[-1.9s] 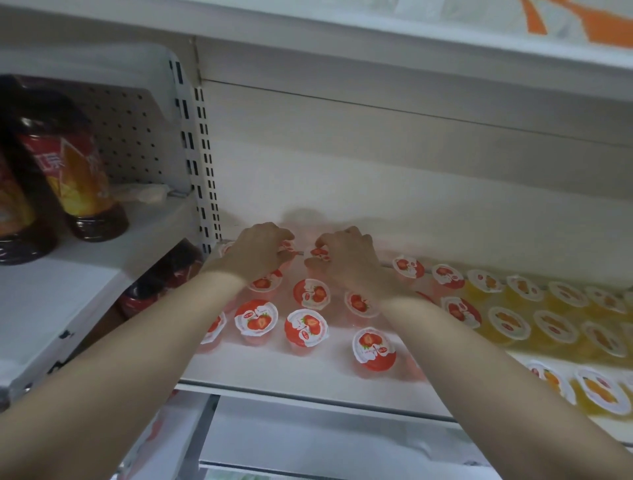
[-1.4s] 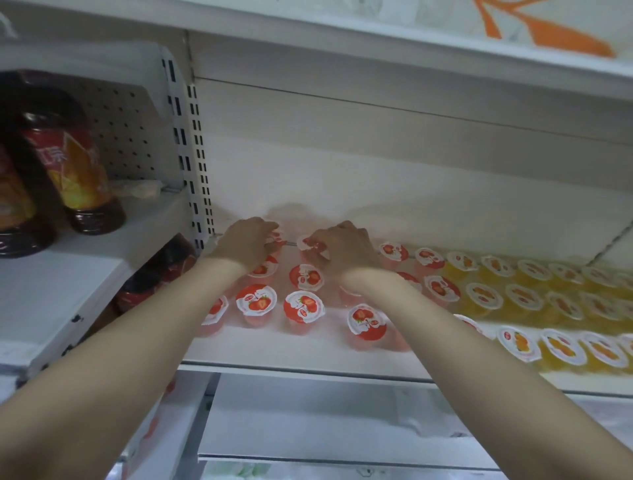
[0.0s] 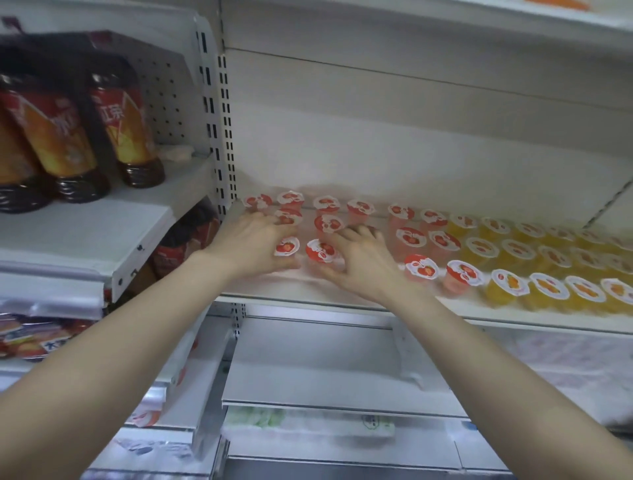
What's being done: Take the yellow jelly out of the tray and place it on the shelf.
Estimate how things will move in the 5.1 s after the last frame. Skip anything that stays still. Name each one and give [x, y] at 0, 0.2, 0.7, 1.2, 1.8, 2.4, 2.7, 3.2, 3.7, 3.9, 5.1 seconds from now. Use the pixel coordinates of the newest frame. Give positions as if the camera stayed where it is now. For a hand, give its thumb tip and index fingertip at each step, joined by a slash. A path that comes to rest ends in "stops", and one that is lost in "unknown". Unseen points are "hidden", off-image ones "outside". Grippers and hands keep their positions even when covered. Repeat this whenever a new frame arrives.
left hand: [302, 261]/[294, 238] [290, 259]/[295, 240] [311, 250]/[310, 231] [335, 235]/[335, 218] [353, 258]/[342, 240] [334, 278]/[337, 238] [281, 264]/[276, 225] [245, 260]/[247, 239] [256, 226]/[246, 210] [261, 225]/[249, 218] [266, 191]/[263, 191]
right hand: [315, 262]/[324, 246] [322, 268]/[329, 247] [353, 240]/[354, 234] [363, 240]/[365, 235] [368, 252]/[368, 248] [360, 276]/[371, 242] [313, 271]/[323, 239] [279, 274]/[284, 247] [294, 226]/[297, 208] [284, 218]/[289, 200] [284, 199]/[286, 193]

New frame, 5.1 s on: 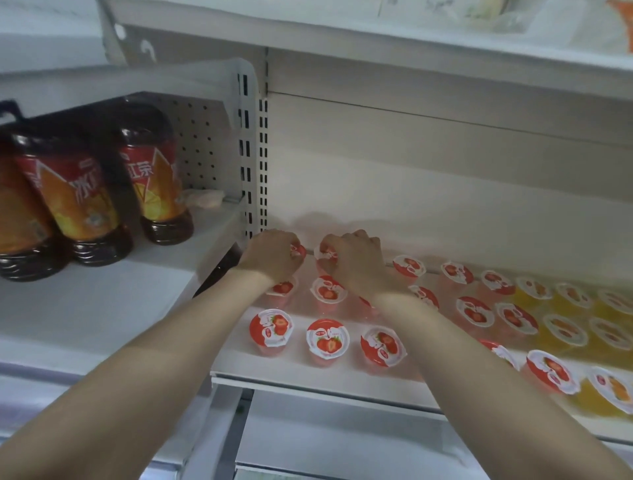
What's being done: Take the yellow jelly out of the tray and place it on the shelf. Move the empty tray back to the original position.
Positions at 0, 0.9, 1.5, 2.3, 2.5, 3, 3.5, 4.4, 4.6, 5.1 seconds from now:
red strawberry jelly cup: [295, 253] [304, 255] [321, 305] hidden hidden hidden hidden hidden hidden hidden
left hand: [302, 246]/[298, 244] [311, 255]/[309, 237] [516, 373]/[494, 324] outside outside outside outside outside outside outside
right hand: [322, 256]/[324, 247] [356, 258]/[350, 240] [578, 378]/[565, 336] outside unknown

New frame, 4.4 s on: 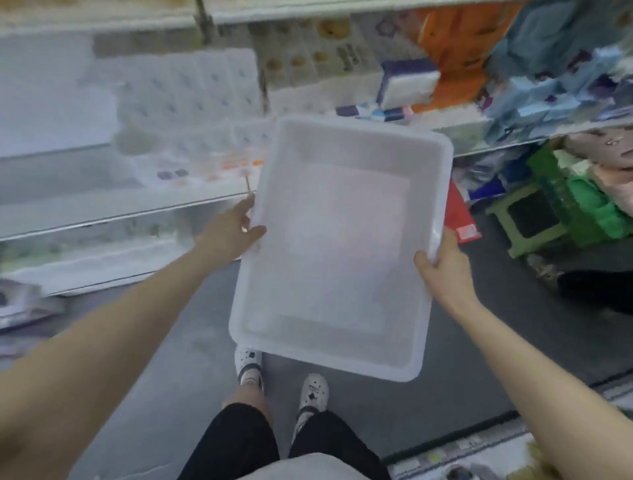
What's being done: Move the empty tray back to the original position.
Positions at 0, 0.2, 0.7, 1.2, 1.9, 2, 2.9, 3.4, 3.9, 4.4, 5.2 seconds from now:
white translucent plastic tray: [341, 245] [263, 279] outside outside hidden hidden hidden hidden hidden hidden hidden
left hand: [268, 226]/[258, 201] [169, 292]/[157, 266] outside outside unknown
right hand: [422, 255]/[433, 235] [333, 265]/[339, 241] [7, 332]/[10, 305] outside unknown

